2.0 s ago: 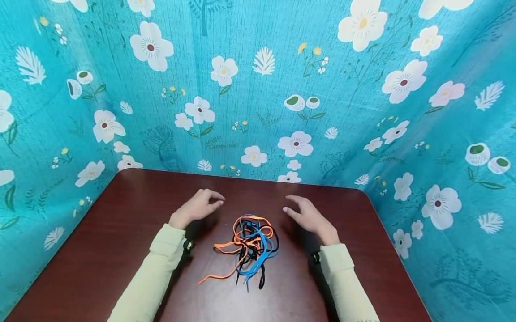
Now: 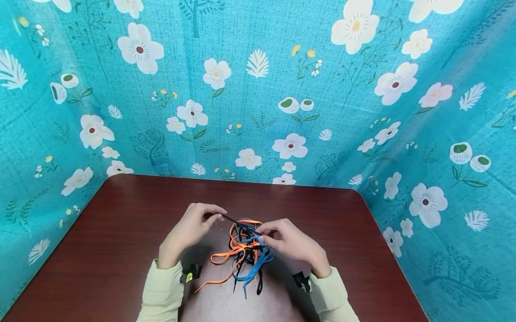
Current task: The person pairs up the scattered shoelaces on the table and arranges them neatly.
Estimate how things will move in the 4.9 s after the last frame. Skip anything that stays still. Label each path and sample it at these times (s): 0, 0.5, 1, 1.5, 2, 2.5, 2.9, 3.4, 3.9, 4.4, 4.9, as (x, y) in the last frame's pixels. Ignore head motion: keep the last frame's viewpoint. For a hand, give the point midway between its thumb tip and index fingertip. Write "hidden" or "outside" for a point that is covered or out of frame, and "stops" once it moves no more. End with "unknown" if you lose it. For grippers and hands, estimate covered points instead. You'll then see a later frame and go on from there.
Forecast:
black shoelace: (240, 224) (241, 221) (244, 219) (242, 218) (237, 216) (232, 214) (229, 213) (225, 211) (222, 208) (220, 206) (218, 206)
left hand: (229, 217) (216, 209) (201, 199) (184, 195) (160, 194) (147, 194) (136, 191) (121, 189) (112, 186) (104, 183) (95, 182)
right hand: (261, 238) (270, 239) (278, 237) (284, 238) (291, 236) (301, 233) (308, 230) (312, 228) (317, 227) (320, 225) (324, 227)

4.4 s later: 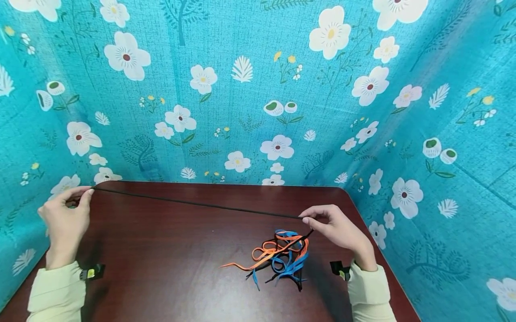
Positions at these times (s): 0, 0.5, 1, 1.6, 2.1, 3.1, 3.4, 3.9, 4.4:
left hand: (92, 187) (83, 187) (78, 190) (72, 190) (63, 191) (48, 194) (46, 195) stops
right hand: (306, 220) (309, 222) (314, 221) (318, 217) (320, 215) (334, 215) (338, 216) (349, 217) (354, 214)

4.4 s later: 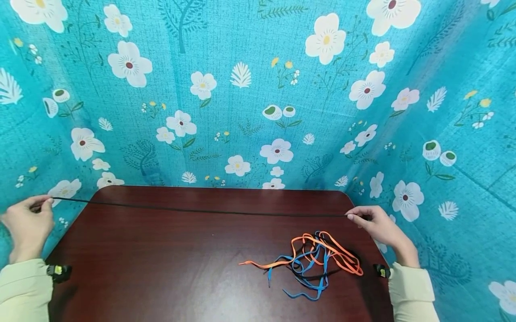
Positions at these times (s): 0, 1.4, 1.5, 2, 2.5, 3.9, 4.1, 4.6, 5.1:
black shoelace: (202, 211) (212, 214) (214, 206) (217, 214) (221, 209) stops
orange shoelace: (313, 247) (313, 247) (313, 247) (313, 247) (313, 247) (313, 247) (313, 247) (313, 247) (301, 254)
left hand: (47, 199) (74, 203) (77, 204) (84, 211) (93, 209) (105, 205) (116, 198) (177, 203) (235, 224)
right hand: (353, 217) (359, 213) (360, 212) (356, 214) (356, 207) (350, 211) (343, 211) (320, 230) (308, 249)

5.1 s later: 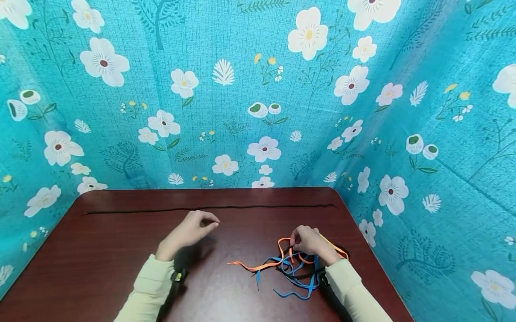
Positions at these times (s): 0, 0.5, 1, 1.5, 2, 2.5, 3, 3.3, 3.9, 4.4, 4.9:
black shoelace: (300, 276) (277, 288) (253, 286) (228, 237) (224, 240) (223, 233) (218, 232) (215, 230) (209, 224) (202, 220) (196, 215)
orange shoelace: (290, 253) (261, 262) (232, 258) (231, 251) (230, 255) (247, 256) stops
blue shoelace: (298, 267) (267, 280) (241, 279) (244, 263) (249, 269) (256, 267) stops
left hand: (222, 225) (238, 242) (232, 246) (230, 246) (219, 242) (202, 236) (179, 235) (165, 234) (140, 225) (114, 218) (87, 209)
right hand: (298, 247) (270, 256) (239, 253) (234, 239) (235, 246) (250, 240) (261, 236) (269, 232) (283, 226) (289, 222) (300, 216)

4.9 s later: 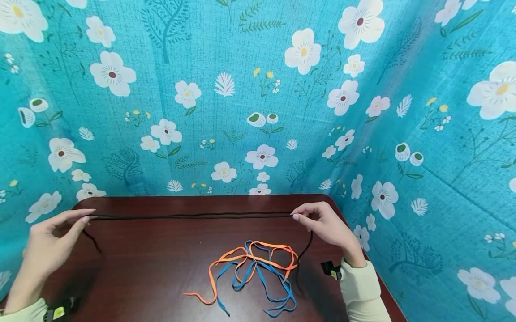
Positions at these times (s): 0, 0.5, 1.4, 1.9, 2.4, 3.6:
left hand: (92, 213) (82, 212) (61, 214) (51, 218) (33, 218) (25, 220)
right hand: (298, 218) (312, 219) (327, 222) (335, 225) (346, 221) (365, 211)

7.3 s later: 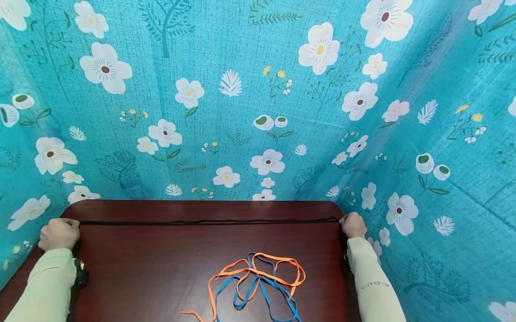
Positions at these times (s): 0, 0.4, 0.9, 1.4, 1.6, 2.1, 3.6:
blue shoelace: (260, 280) (260, 280) (260, 280) (260, 280) (260, 280) (260, 280) (251, 290)
left hand: (75, 227) (77, 225) (78, 225) (78, 224) (80, 224) (102, 207) (239, 249)
right hand: (347, 224) (347, 223) (346, 223) (344, 224) (344, 224) (323, 219) (249, 263)

